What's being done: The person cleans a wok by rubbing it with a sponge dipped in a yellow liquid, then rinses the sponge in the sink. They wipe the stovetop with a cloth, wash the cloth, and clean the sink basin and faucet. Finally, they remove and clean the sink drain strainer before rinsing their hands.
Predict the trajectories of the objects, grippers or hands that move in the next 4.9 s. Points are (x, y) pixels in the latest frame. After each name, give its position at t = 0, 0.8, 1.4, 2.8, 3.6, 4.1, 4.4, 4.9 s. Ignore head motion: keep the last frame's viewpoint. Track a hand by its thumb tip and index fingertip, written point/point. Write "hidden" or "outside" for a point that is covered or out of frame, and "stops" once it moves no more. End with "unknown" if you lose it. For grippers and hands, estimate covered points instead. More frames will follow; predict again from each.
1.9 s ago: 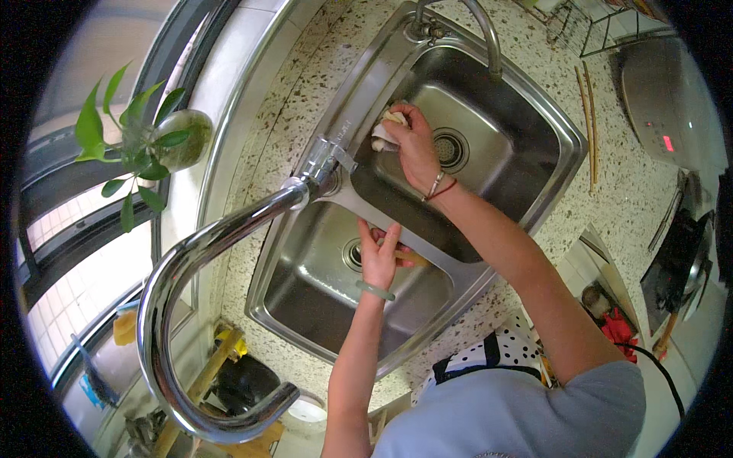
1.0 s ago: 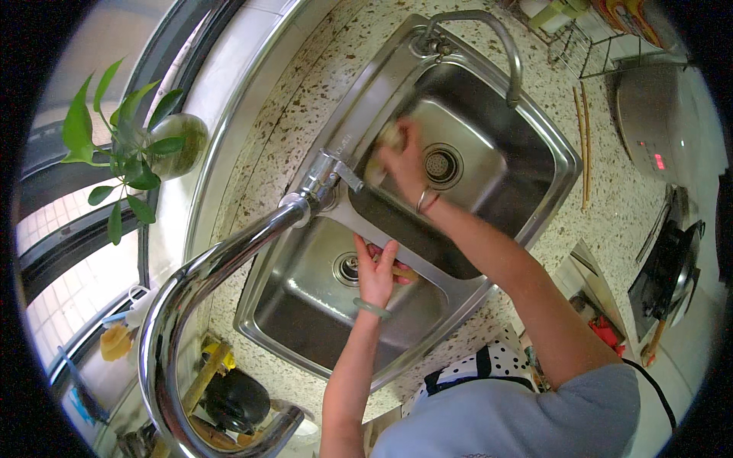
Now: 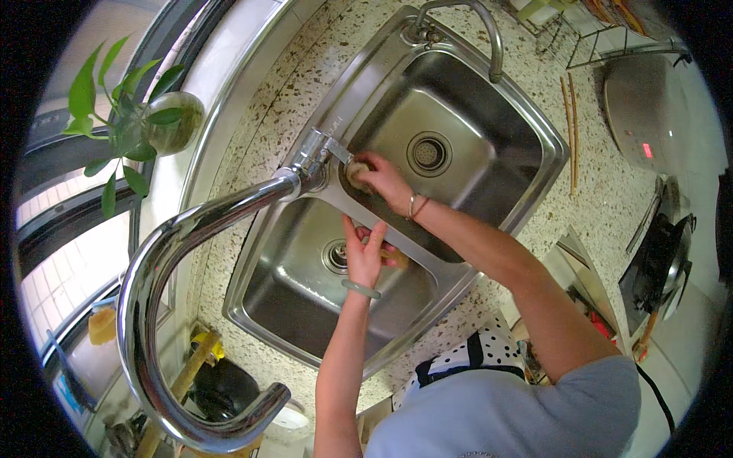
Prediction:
pale yellow dishcloth: (357, 174) (389, 189) (434, 275) (441, 267) stops
round metal drain strainer: (339, 256) (339, 256) (339, 256) (339, 256) (346, 259) (354, 284) (348, 311) (322, 433)
left hand: (383, 225)/(349, 209) (386, 234)/(367, 218) (381, 284)/(381, 273) (392, 276)/(389, 266) (371, 284)/(369, 273) (379, 324)/(376, 311) (366, 370)/(365, 358) (364, 426)/(366, 417)
right hand: (357, 176)/(353, 164) (387, 190)/(383, 180) (451, 299)/(435, 296) (373, 245)/(374, 244) (367, 261)/(363, 258) (374, 286)/(372, 280) (366, 310)/(365, 307) (342, 431)/(338, 430)

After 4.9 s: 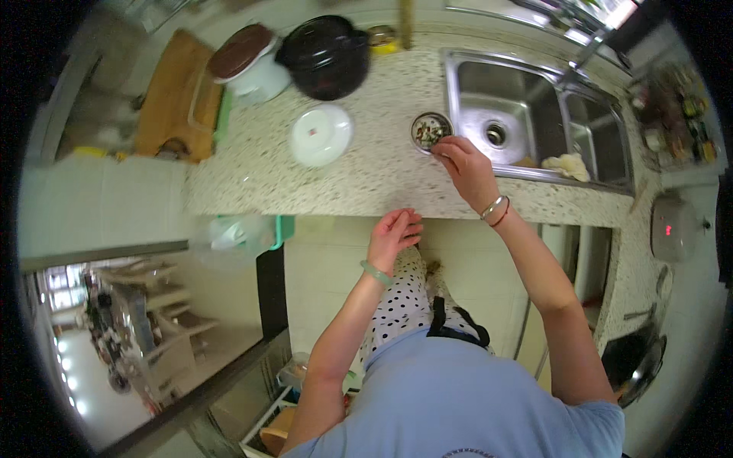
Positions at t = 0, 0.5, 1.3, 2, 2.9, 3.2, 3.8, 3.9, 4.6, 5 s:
round metal drain strainer: (431, 132) (230, 222) (232, 237) (236, 243) (240, 245) (239, 244) (237, 242) (239, 241) (236, 244) (231, 245)
left hand: (404, 213)/(412, 211) (222, 252)/(213, 244) (214, 239)/(218, 227) (223, 233)/(236, 234) (226, 234)/(235, 229) (225, 232)/(234, 226) (223, 231)/(232, 228) stops
right hand: (441, 157)/(440, 150) (241, 239)/(240, 235) (245, 248)/(249, 245) (243, 243)/(240, 234) (242, 263)/(233, 239) (243, 260)/(234, 239) (246, 262)/(235, 242) (248, 259)/(238, 237) (246, 263)/(233, 239) (239, 263)/(223, 243)

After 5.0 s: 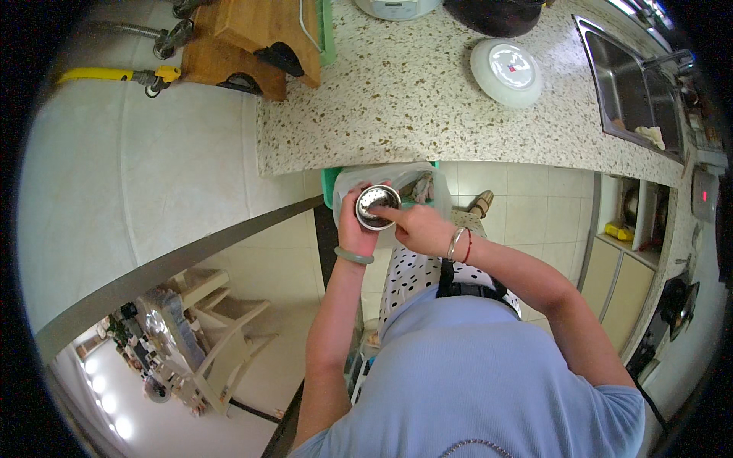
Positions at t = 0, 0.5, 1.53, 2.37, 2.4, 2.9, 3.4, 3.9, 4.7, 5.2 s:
right hand: (398, 230)/(370, 205) (401, 231)/(372, 210) (407, 227)/(381, 204) (405, 223)/(387, 196) (404, 223)/(387, 196) (402, 224)/(384, 197) (398, 232)/(376, 205) (400, 232)/(380, 207) (392, 244)/(376, 217) (399, 241)/(383, 208)

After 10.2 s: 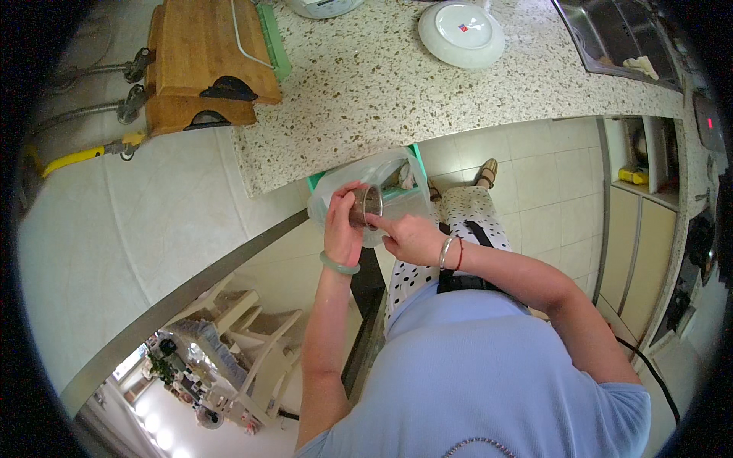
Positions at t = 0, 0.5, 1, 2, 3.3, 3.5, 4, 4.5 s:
round metal drain strainer: (365, 206) (365, 207) (359, 204) (359, 211) (377, 207) (370, 209) (547, 127) (634, 72)
left hand: (347, 196)/(355, 184) (344, 195)/(352, 185) (334, 194)/(345, 186) (328, 199)/(349, 187) (344, 189)/(368, 180) (342, 198)/(359, 187) (526, 95)/(544, 92) (609, 52)/(601, 50)
right hand: (391, 236)/(366, 210) (396, 235)/(373, 199) (402, 229)/(379, 193) (395, 201)/(398, 198) (394, 195)/(406, 192) (408, 180)/(414, 188) (585, 126)/(584, 143) (643, 81)/(643, 94)

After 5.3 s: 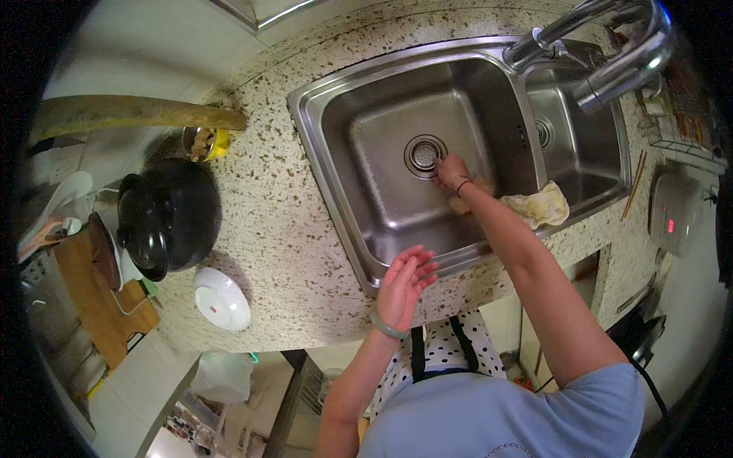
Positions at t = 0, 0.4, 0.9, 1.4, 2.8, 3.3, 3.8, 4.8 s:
chrome faucet lever handle: (569, 55) (569, 55) (597, 63) hidden (604, 62) (604, 62) (604, 62) hidden
left hand: (412, 259)/(420, 248) (426, 247)/(434, 238) (488, 158)/(504, 149) (475, 125)/(469, 109) (475, 171)/(463, 147) (482, 198)/(476, 184) (489, 189)/(481, 181) (510, 214)/(514, 215)
right hand: (436, 159)/(440, 172) (437, 149)/(444, 167) (578, 60)/(562, 88) (486, 126)/(462, 115) (448, 112)/(419, 112) (488, 126)/(460, 126) (541, 118)/(523, 111) (540, 219)/(550, 197)

